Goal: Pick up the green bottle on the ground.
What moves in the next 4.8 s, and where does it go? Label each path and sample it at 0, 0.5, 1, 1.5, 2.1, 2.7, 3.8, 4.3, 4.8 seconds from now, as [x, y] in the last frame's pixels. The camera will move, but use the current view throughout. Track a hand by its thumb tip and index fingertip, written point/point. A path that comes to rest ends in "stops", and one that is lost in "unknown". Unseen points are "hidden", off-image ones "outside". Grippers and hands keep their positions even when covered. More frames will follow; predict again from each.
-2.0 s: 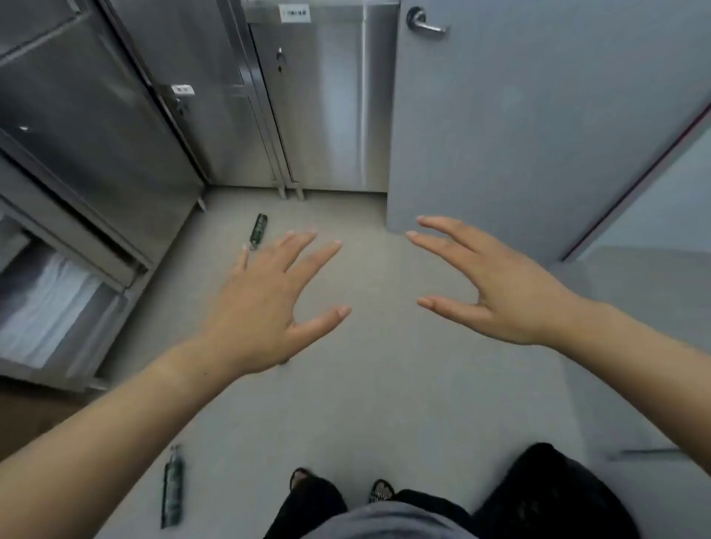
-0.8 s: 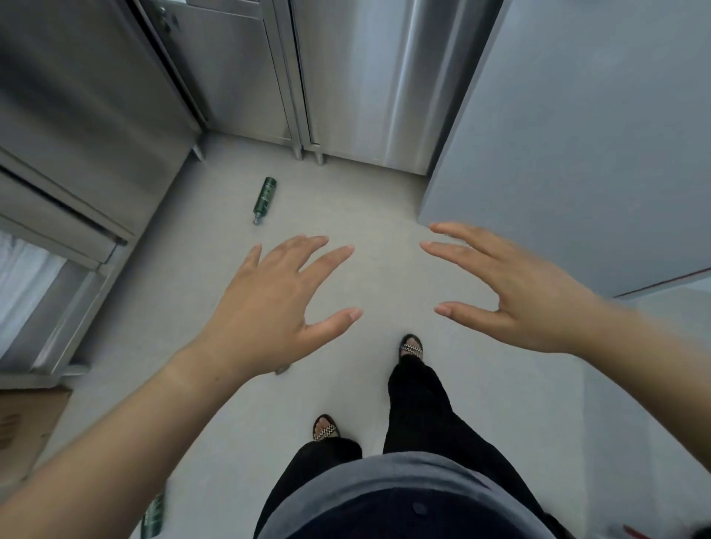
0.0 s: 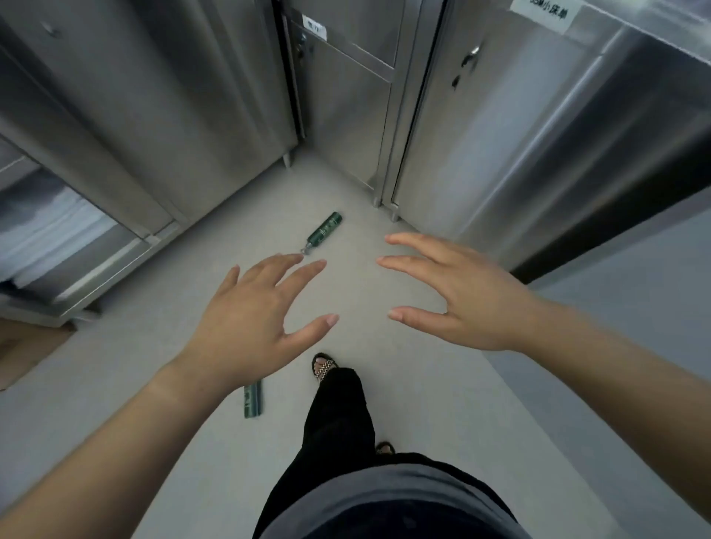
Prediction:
green pump bottle: [323, 231] [323, 231] [323, 231] [323, 231] [323, 231] [323, 231] [295, 296] [285, 321] [291, 312]
green pump bottle: [252, 395] [252, 395] [252, 395] [252, 395] [252, 395] [252, 395] [252, 395] [252, 395] [259, 380]
left hand: [333, 316]/[324, 261] [290, 140]/[281, 120] [286, 141]/[264, 142] [300, 241]/[290, 238] [303, 283]/[294, 274] [313, 291]/[299, 278] [281, 327]/[266, 323] [260, 364]/[246, 360] [264, 359]/[246, 358]
right hand: [390, 311]/[379, 258] [340, 134]/[332, 115] [319, 141]/[302, 137] [310, 230]/[302, 227] [308, 253]/[299, 248] [318, 243]/[306, 237] [289, 302]/[273, 293] [277, 326]/[260, 318] [283, 317]/[267, 307]

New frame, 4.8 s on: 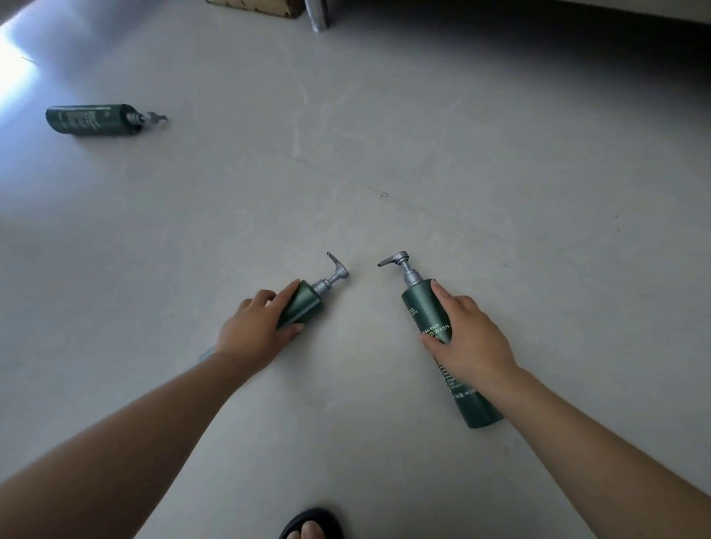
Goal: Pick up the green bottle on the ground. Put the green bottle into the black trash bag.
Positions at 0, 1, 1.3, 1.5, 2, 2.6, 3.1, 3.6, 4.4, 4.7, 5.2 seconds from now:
green pump bottle: [447, 347] [541, 338] hidden hidden hidden hidden hidden hidden hidden hidden hidden
green pump bottle: [270, 323] [347, 336] [374, 310] hidden hidden hidden hidden hidden hidden hidden hidden
left hand: [301, 320]/[294, 277] [395, 317]/[388, 247] unknown
right hand: [422, 330]/[436, 275] [523, 316]/[555, 249] unknown

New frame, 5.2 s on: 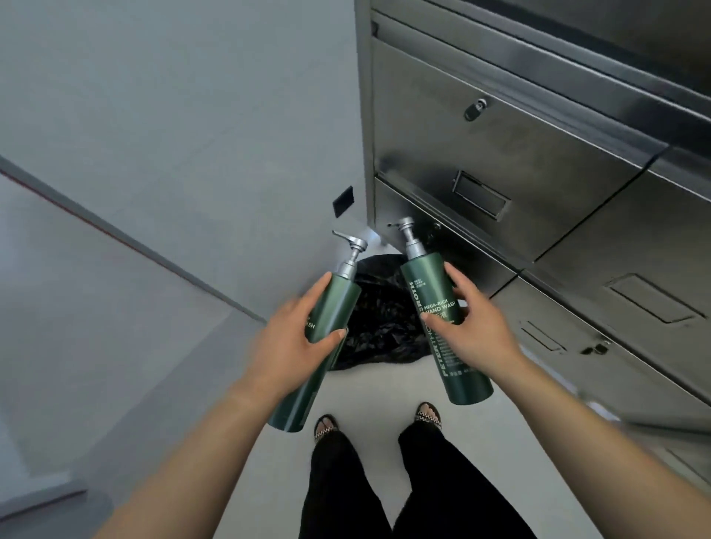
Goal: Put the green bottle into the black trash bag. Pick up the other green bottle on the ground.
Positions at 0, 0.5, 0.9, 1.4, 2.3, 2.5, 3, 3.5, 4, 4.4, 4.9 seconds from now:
green pump bottle: [443, 322] [440, 343] [428, 361] [421, 346] [409, 354] [404, 352] [391, 321] [391, 321] [391, 321] hidden hidden
green pump bottle: [317, 346] [330, 336] [348, 343] [358, 300] [363, 310] [363, 310] [363, 310] [363, 310] hidden hidden hidden
left hand: [345, 330]/[329, 268] [350, 315]/[353, 273] [372, 333]/[371, 306] [373, 322]/[378, 302] [368, 350]/[371, 340] [366, 352]/[369, 341] [364, 352]/[367, 340] [370, 342]/[372, 328] [411, 376]/[422, 337] outside outside
right hand: [423, 314]/[445, 256] [420, 326]/[445, 291] [417, 348]/[436, 327] [411, 344]/[428, 331] [393, 352]/[403, 335] [386, 349]/[396, 331] [383, 325]/[397, 310] [389, 346]/[396, 328] [434, 397]/[456, 358] outside unknown

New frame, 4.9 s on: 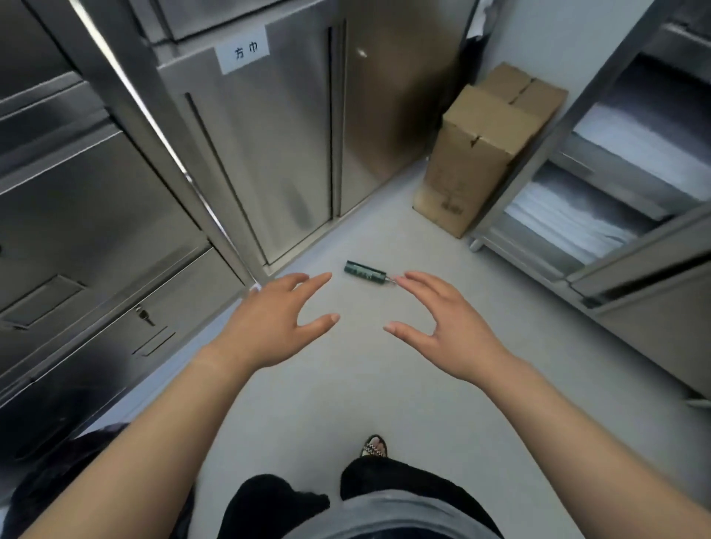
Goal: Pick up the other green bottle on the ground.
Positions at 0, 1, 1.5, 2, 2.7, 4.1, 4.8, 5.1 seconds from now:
green pump bottle: [367, 272] [367, 272] [367, 272] [362, 271] [369, 250] [155, 183] outside outside
left hand: [336, 313]/[330, 271] [360, 158]/[351, 147] [351, 254]/[344, 245] [339, 300]/[329, 289] [340, 264]/[326, 259] [90, 231]/[29, 226] outside outside
right hand: [386, 324]/[392, 276] [408, 161]/[405, 145] [373, 250]/[370, 238] [360, 279]/[356, 263] [364, 253]/[357, 232] [153, 194]/[85, 150] outside outside

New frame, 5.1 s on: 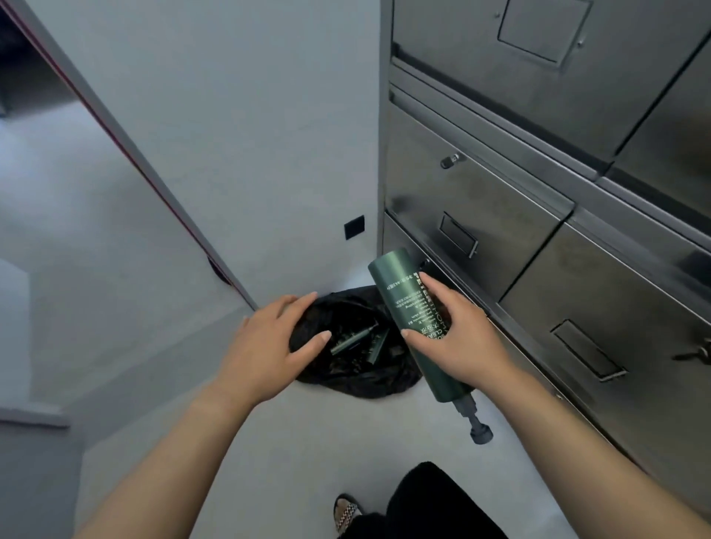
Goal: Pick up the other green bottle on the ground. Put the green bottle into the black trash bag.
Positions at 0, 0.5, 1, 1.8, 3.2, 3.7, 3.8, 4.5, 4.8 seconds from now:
green pump bottle: [423, 331] [383, 238] [376, 259] [356, 356] [365, 342] [365, 342] [365, 342] [368, 341] [362, 331]
left hand: [327, 331]/[315, 291] [288, 218]/[281, 200] [295, 199]/[308, 184] [340, 318]/[347, 307] [345, 337]/[354, 326] [355, 358]/[365, 348] [358, 358]/[367, 347] [368, 355]/[373, 337] [360, 338]/[367, 327]
right hand: [403, 332]/[419, 267] [362, 230]/[379, 186] [352, 243]/[386, 212] [346, 343]/[368, 331] [382, 330]/[395, 320] [368, 371]/[377, 356] [369, 374]/[378, 360] [377, 375]/[377, 372] [379, 375]/[379, 374]

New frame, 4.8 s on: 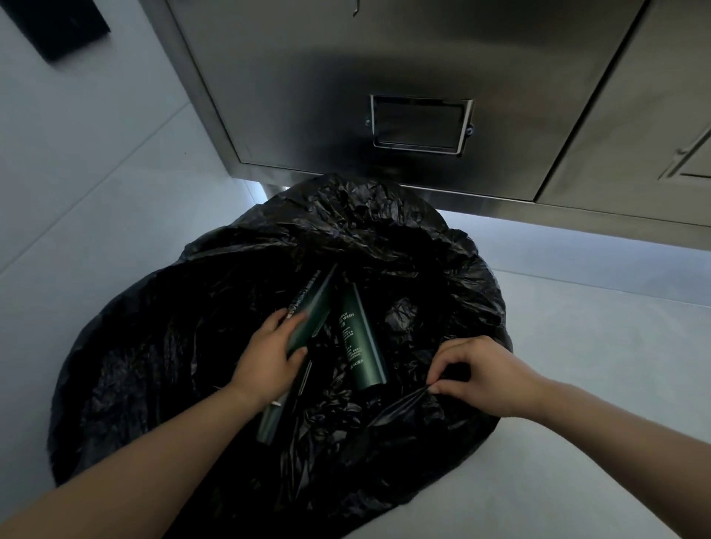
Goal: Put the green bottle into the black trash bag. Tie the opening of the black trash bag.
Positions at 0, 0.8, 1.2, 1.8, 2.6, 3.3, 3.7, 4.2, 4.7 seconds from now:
green pump bottle: [300, 328] [329, 344] stops
black trash bag: [283, 361] [301, 349] [296, 341] [298, 329] [289, 331] [274, 294] [271, 342] [274, 348] [263, 359]
left hand: [306, 345]/[303, 308] [372, 302]/[368, 262] [368, 299]/[359, 265] [350, 267]/[361, 229] [247, 180]/[257, 180] [251, 180]/[245, 151] [383, 228]/[357, 199] [329, 252]/[334, 222] [172, 248]/[170, 230]
right hand: [429, 391]/[427, 387] [444, 278]/[463, 237] [458, 277]/[463, 250] [475, 262]/[479, 240] [417, 232]/[422, 188] [378, 211]/[375, 172] [370, 166]/[384, 128] [369, 183]/[379, 151] [195, 349]/[192, 243]

